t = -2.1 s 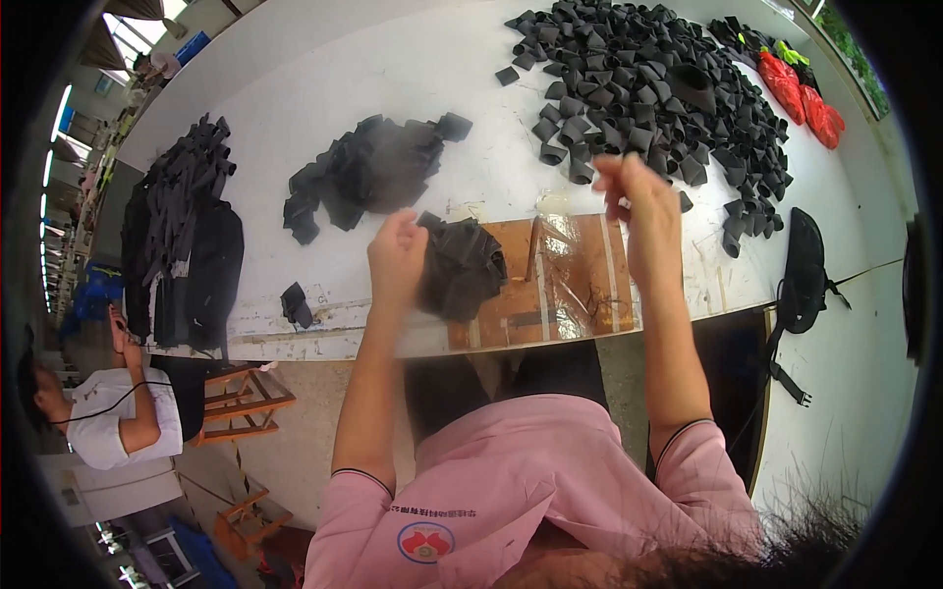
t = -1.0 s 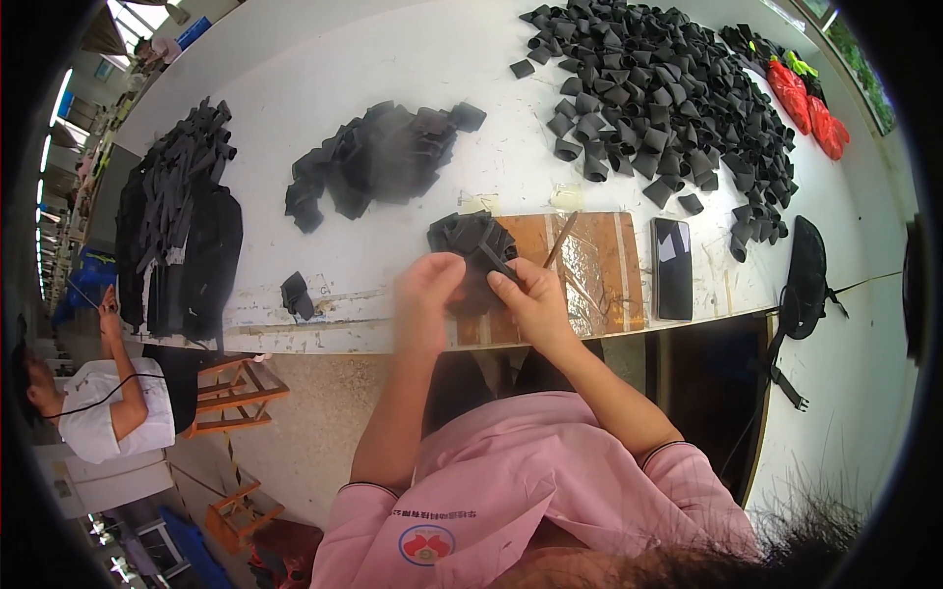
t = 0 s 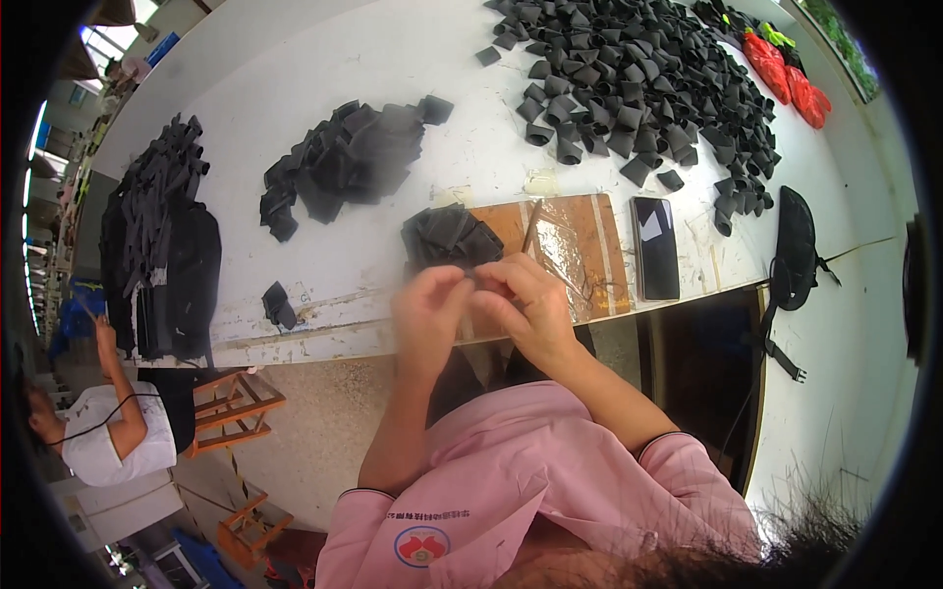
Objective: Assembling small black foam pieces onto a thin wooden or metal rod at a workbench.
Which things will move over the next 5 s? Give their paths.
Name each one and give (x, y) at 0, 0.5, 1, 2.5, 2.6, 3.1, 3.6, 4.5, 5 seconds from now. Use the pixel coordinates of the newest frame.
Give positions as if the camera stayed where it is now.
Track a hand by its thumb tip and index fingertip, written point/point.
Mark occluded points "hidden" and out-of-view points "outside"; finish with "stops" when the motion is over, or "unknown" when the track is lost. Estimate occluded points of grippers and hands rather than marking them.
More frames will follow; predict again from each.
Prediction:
small black fabric piece: (470, 280) (503, 288) (516, 220) (511, 218) (512, 215) (600, 70) hidden hidden hidden
small black fabric piece: hidden hidden hidden hidden hidden hidden (453, 261) (478, 269) (490, 276)
left hand: (462, 282)/(461, 278) (488, 290)/(486, 266) (485, 206)/(493, 194) (500, 210)/(503, 205) (501, 207)/(504, 201) (464, 247)/(450, 240) (429, 241)/(427, 241) (455, 269)/(456, 272) (472, 275)/(465, 269)
right hand: (478, 300)/(485, 276) (518, 277)/(517, 278) (539, 183)/(537, 216) (527, 231)/(538, 221) (528, 226)/(535, 215) (587, 152)/(582, 153) (469, 284)/(473, 265) (478, 272)/(478, 275) (506, 278)/(509, 267)

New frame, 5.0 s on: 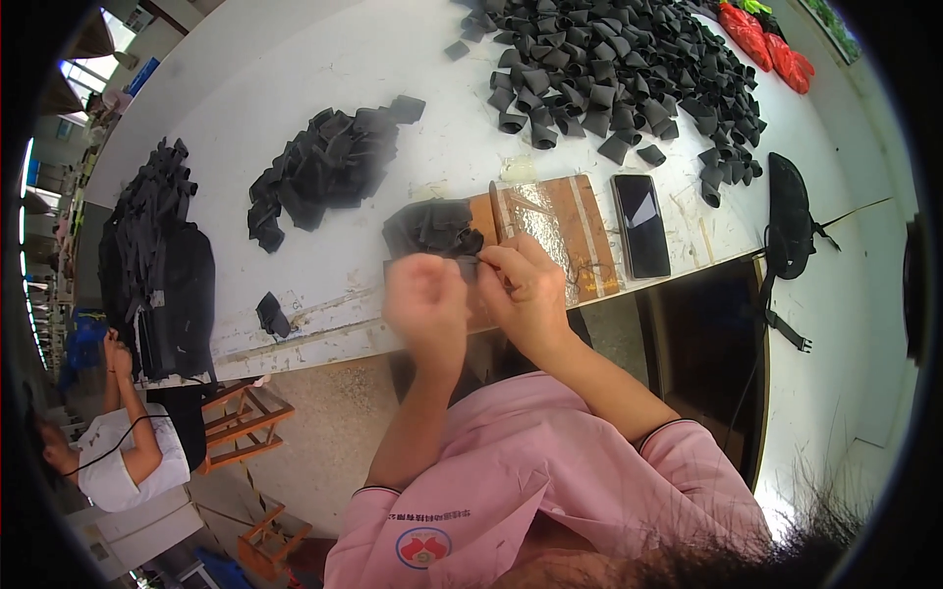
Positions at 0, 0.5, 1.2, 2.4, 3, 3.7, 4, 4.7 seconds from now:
small black fabric piece: (467, 268) (488, 239) (501, 202) (482, 211) (581, 31) hidden hidden hidden
small black fabric piece: hidden hidden hidden hidden hidden (437, 279) (457, 278) (469, 275)
left hand: (450, 269)/(442, 264) (461, 241)/(457, 221) (461, 199)/(445, 164) (468, 220)/(468, 200) (443, 212)/(431, 199) (444, 281)/(434, 257) (428, 282)/(428, 276) (461, 278)/(460, 277)
right hand: (483, 269)/(485, 257) (505, 206)/(510, 248) (507, 203)/(519, 161) (493, 227)/(499, 214) (571, 93)/(543, 119) (455, 286)/(461, 267) (475, 289)/(481, 277) (481, 283)/(481, 272)

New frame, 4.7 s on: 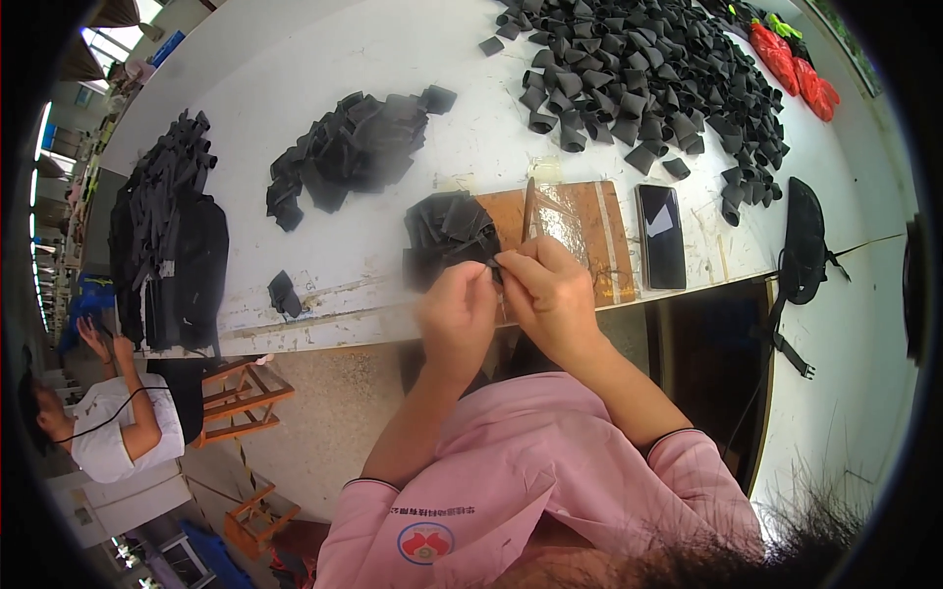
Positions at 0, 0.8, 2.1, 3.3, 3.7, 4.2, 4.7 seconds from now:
small black fabric piece: (494, 269) (519, 271) (506, 206) (516, 207) (526, 207) (520, 207) (538, 193)
left hand: (484, 272)/(484, 271) (489, 259)/(494, 227) (452, 198)/(460, 186) (495, 207)/(501, 191) (516, 208)/(525, 192) (511, 209)/(518, 200) (523, 214)/(520, 202)
right hand: (505, 279)/(506, 267) (535, 218)/(530, 250) (526, 214)/(532, 185) (527, 218)/(531, 205) (530, 224)/(535, 212) (531, 216)/(536, 206) (558, 197)/(557, 190)

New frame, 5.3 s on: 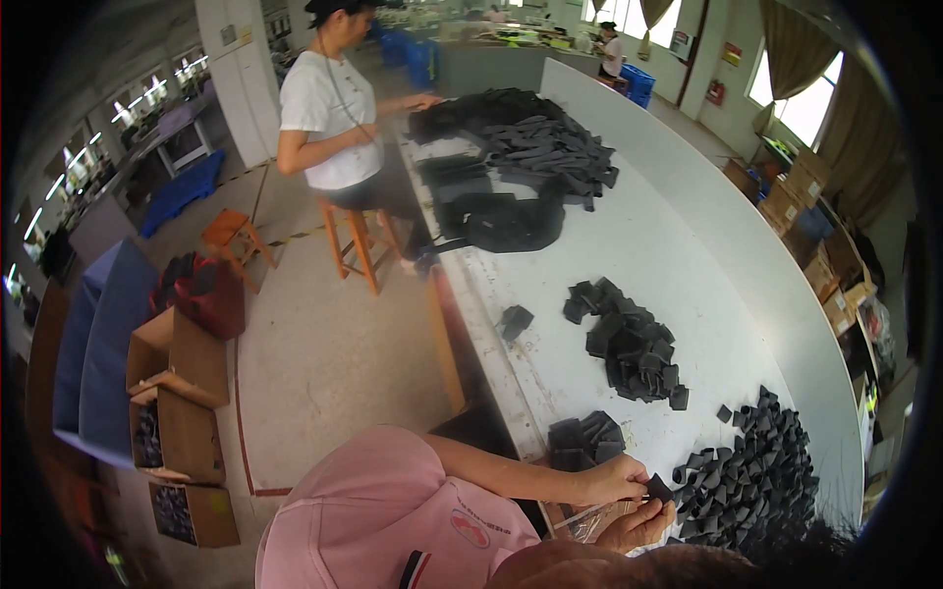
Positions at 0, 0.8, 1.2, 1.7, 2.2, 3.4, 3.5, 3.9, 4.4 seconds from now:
left hand: (644, 491)/(644, 491) (651, 482)/(641, 488) (647, 486)/(632, 491) (648, 492)/(644, 497) (646, 496)/(641, 500) (637, 488)/(631, 488) (639, 487)/(630, 487) (639, 486)/(626, 487) (642, 481)/(624, 479)
right hand: (657, 502)/(670, 496) (658, 500)/(656, 496) (659, 502)/(660, 499) (663, 505)/(666, 500) (661, 509)/(665, 506) (652, 505)/(648, 506) stops

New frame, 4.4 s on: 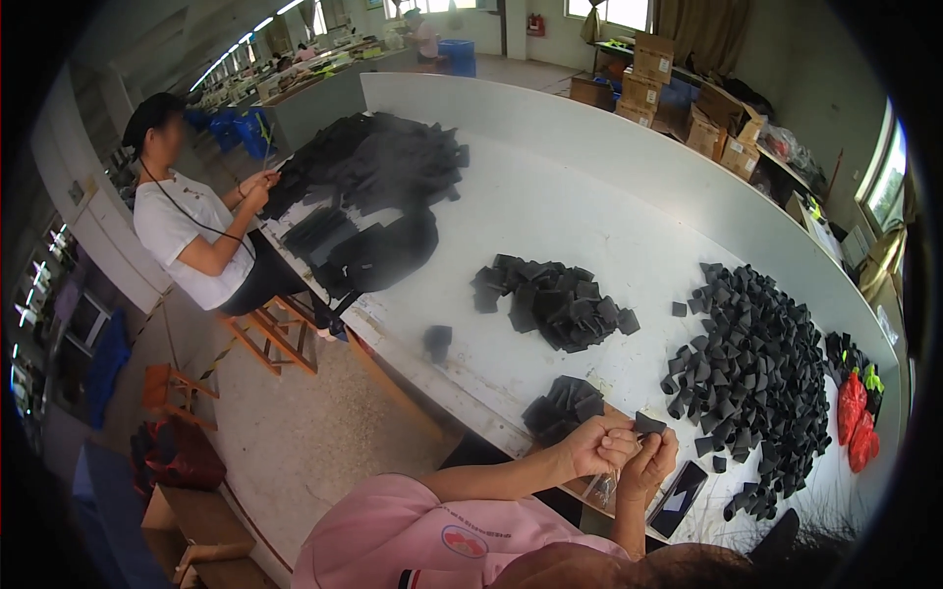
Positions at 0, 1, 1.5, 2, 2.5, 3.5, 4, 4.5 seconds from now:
left hand: (632, 420)/(614, 429) (640, 432)/(634, 438) (640, 423)/(621, 427) (643, 415)/(628, 426) (629, 417)/(624, 437) (534, 404)/(530, 403) (532, 396)/(530, 387) (503, 399)/(507, 390)
right hand: (656, 433)/(651, 436) (660, 435)/(661, 431) (660, 435)/(664, 430) (663, 430)/(664, 425) (672, 439)/(667, 440) (637, 478)/(646, 472) (640, 481)/(649, 476) (504, 503)/(503, 502)

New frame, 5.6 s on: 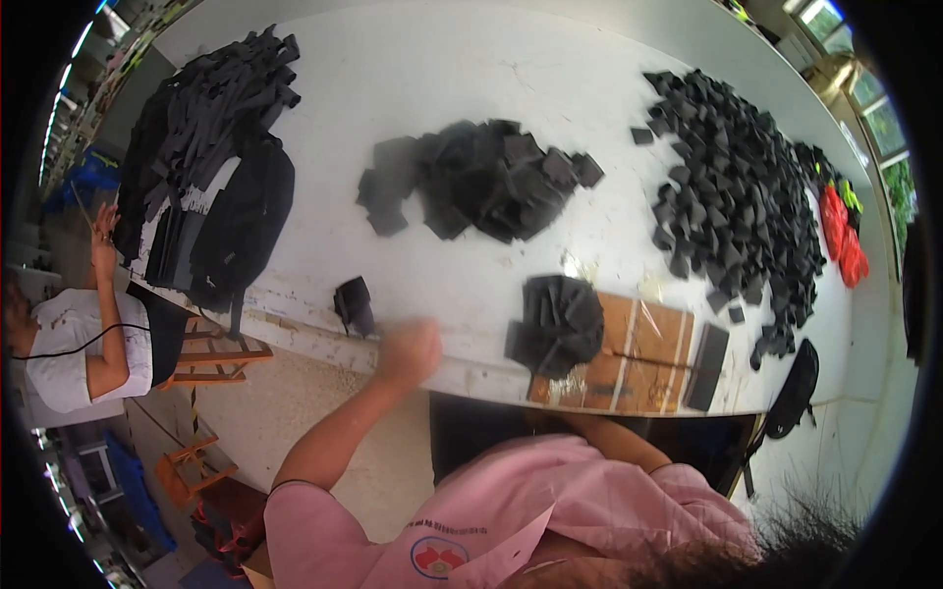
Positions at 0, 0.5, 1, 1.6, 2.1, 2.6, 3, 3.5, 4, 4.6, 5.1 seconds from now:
small black fabric piece: (520, 343) (520, 343) (507, 334) (607, 416) (625, 439) (599, 395) (616, 385) (607, 371) (623, 370) (624, 404) (720, 373)
left hand: (432, 337)/(431, 332) (497, 310)/(481, 300) (490, 308)/(484, 313) (590, 400)/(588, 399) (595, 402)/(602, 405) (582, 385)/(582, 387) (610, 382)/(603, 382) (597, 364)/(593, 363) (619, 370)/(618, 361) (599, 397)/(608, 384) (661, 341)/(678, 319)
right hand: (522, 391)/(519, 382) (551, 414)/(547, 397) (577, 424)/(573, 406) (600, 414)/(609, 399) (622, 412)/(618, 402) (601, 384)/(616, 367) (615, 379)/(611, 376) (610, 364)/(613, 366) (640, 351)/(635, 351) (629, 387)/(628, 397) (714, 340)/(698, 353)

